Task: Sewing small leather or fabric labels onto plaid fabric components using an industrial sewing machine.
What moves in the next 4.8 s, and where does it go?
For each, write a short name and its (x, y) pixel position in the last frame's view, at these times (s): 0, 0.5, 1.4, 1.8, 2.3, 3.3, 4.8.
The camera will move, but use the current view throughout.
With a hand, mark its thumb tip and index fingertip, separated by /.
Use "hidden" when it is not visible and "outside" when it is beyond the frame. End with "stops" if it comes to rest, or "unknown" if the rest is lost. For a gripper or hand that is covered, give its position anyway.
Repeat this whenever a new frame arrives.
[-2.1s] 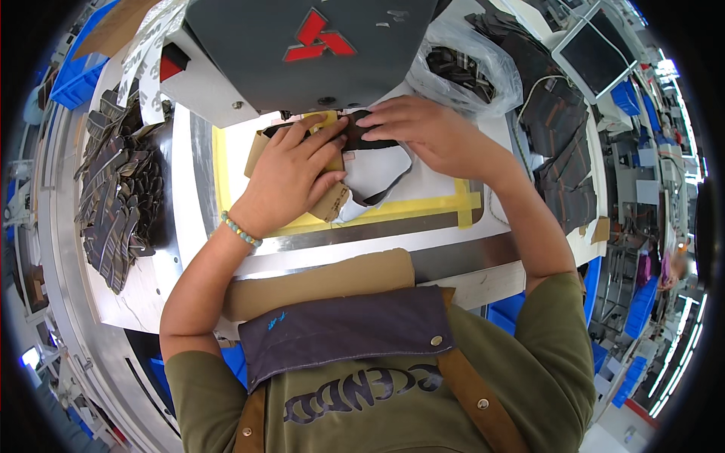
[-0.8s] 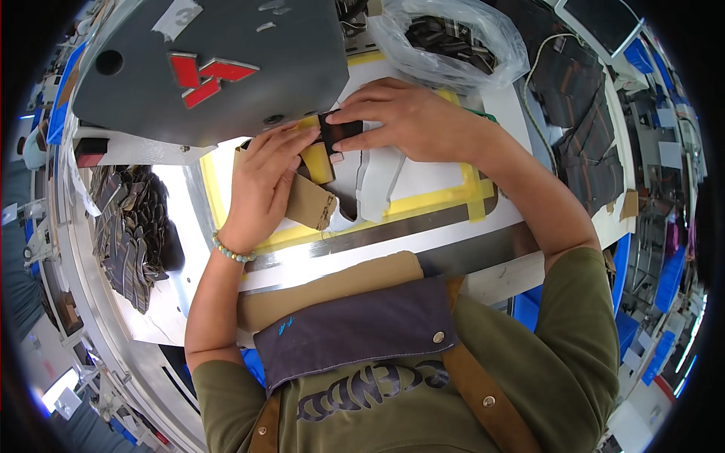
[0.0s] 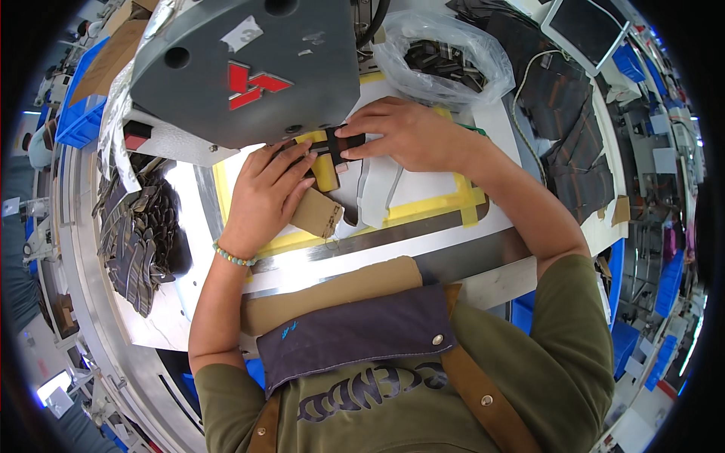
plaid, tan and white fabric loop: (342, 179) (335, 173) (325, 151) (334, 176) (335, 185) stops
left hand: (303, 181)/(308, 155) (305, 181)/(309, 145) (288, 129)/(278, 134) (304, 154)/(298, 143) (313, 151)/(301, 154) (320, 145)/(309, 152) (327, 181)/(327, 152)
right hand: (386, 144)/(350, 156) (376, 138)/(345, 146) (366, 122)/(343, 116) (366, 152)/(341, 150) (370, 152)/(341, 145) (366, 163)/(342, 157) (369, 160)/(343, 150)

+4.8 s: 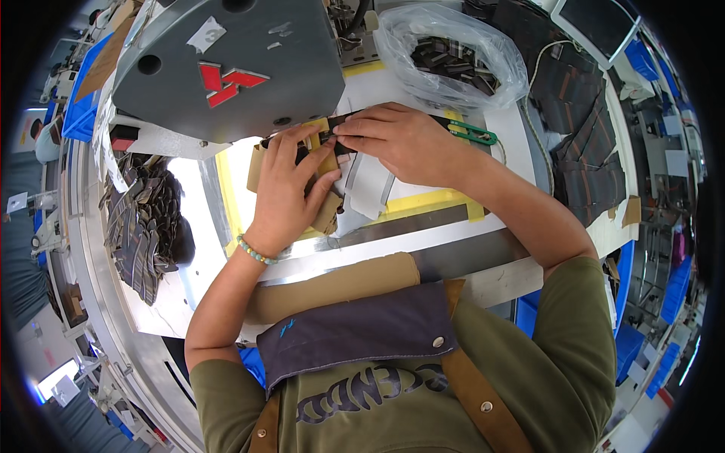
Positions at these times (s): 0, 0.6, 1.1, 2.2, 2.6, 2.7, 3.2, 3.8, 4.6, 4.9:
plaid, tan and white fabric loop: (338, 176) (339, 175) (340, 176) (339, 169) (340, 167) (341, 166) (339, 160) (330, 147) (331, 168) (332, 167)
left hand: (329, 172)/(329, 142) (310, 165)/(294, 135) (314, 174)/(316, 136) (318, 164)/(317, 130) (316, 162)/(313, 127) (315, 162)/(314, 127) (308, 150)/(311, 121) (302, 139)/(301, 125) (308, 161)/(308, 131) (307, 163)/(308, 130)
right hand: (372, 151)/(345, 140) (371, 152)/(344, 141) (370, 152)/(345, 141) (376, 139)/(343, 130) (377, 137)/(344, 128) (377, 138)/(345, 127) (372, 128)/(343, 116) (369, 118)/(347, 111) (366, 142)/(350, 131) (373, 136)/(347, 126)

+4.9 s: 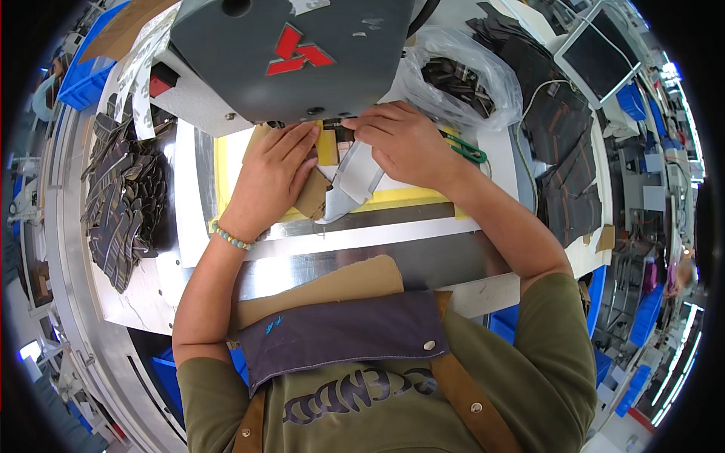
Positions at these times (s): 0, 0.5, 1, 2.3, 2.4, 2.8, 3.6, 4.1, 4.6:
right hand: (376, 145)/(353, 132) (377, 144)/(356, 133) (378, 141)/(364, 135) (377, 154)/(359, 141) (377, 153)/(364, 145) (378, 153)/(362, 139) stops

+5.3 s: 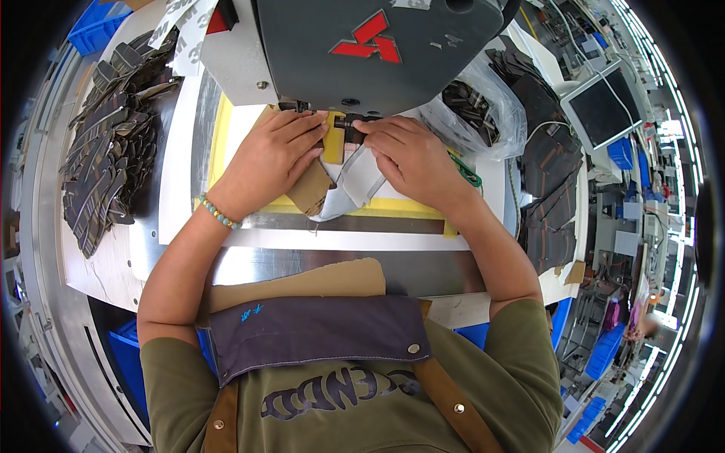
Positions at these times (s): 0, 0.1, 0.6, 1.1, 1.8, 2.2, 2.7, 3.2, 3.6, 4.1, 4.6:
plaid, tan and white fabric loop: (338, 165) (337, 167) (338, 164) (336, 161) (316, 242) (303, 232) (288, 210) (294, 197) (325, 214) (578, 334) hidden
green thread snips: (466, 172) (466, 172) (466, 172) (466, 172) (466, 172) (441, 168) (380, 158) (360, 162) (405, 177) (459, 197) (459, 197)
stack of tan fabric strips: (299, 283) (299, 283) (299, 283) (299, 283) (299, 283) (299, 283) (299, 283) (299, 283) (299, 283) (299, 283) (313, 289)
left hand: (315, 152)/(324, 128) (314, 152)/(324, 128) (315, 153)/(324, 127) (303, 137)/(306, 112) (283, 205)/(280, 200) (275, 194)/(273, 186) (259, 176)/(256, 172) (269, 164)/(268, 161) (269, 165)/(269, 158) (338, 247)/(350, 215) (303, 308)/(317, 247)
right hand: (379, 152)/(367, 139) (380, 153)/(366, 139) (380, 151)/(369, 141) (382, 152)/(374, 139) (380, 226)/(362, 205) (443, 186)/(437, 159) (356, 166)/(351, 155) (353, 171)/(360, 157) (407, 209)/(401, 156) (589, 338)/(601, 324) (409, 303)/(415, 266)

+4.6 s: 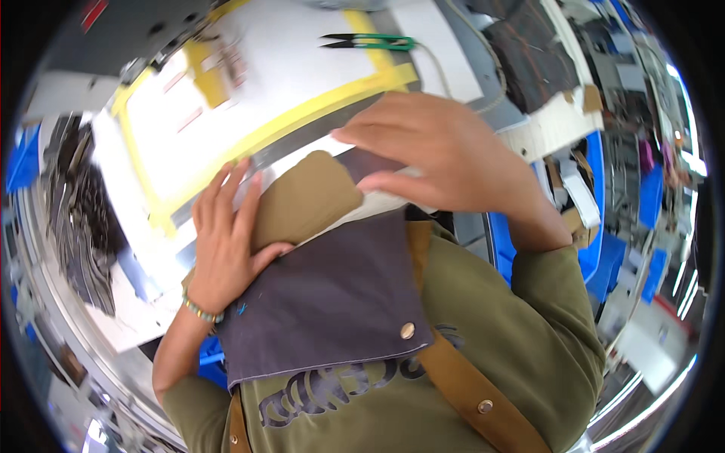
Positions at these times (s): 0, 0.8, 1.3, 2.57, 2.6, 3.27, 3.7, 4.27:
tan fabric strip: (297, 206) (267, 185) (209, 190) (160, 129) (159, 127) (159, 127) (158, 127) (150, 136)
stack of tan fabric strips: (283, 221) (262, 200) (245, 208) stops
left hand: (284, 245)/(255, 176) (250, 191)/(236, 135) (185, 175)/(192, 169) (181, 93)/(184, 94) (182, 92)/(184, 94) (183, 94)/(182, 95) (179, 96)/(177, 98) (197, 157)/(174, 115)
right hand: (370, 180)/(349, 131) (286, 143)/(284, 136) (288, 124)/(287, 120) unknown

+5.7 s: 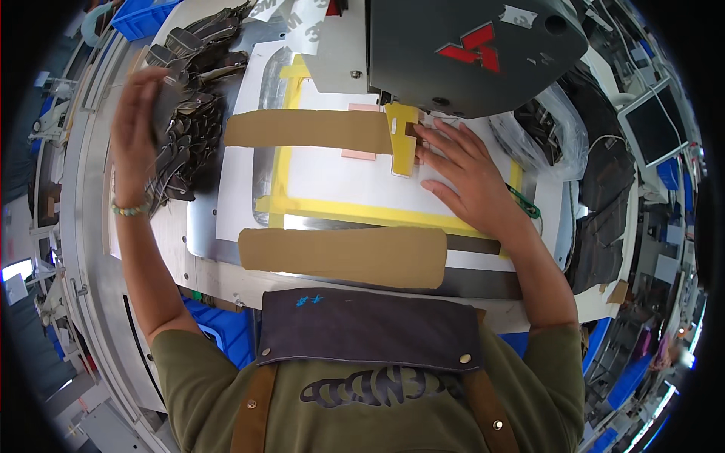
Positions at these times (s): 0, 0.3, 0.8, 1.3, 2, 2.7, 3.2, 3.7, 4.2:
dark plaid zipper strip: hidden (214, 178) (212, 174) (316, 207) (336, 290) (292, 176) (330, 123) stops
left hand: (141, 96)/(145, 79) (279, 156)/(281, 117) (276, 143)/(273, 108) (328, 199)/(328, 175) (350, 286)/(349, 278) (281, 153)/(262, 160) (326, 104)/(321, 105) (348, 160)/(363, 124) (348, 185)/(366, 135)
right hand: (424, 185)/(415, 151) (424, 185)/(415, 152) (422, 184)/(411, 148) (390, 214)/(379, 193) (387, 301)/(375, 268) (417, 181)/(407, 146) (431, 170)/(425, 139) (423, 181)/(414, 152) (424, 183)/(412, 153)

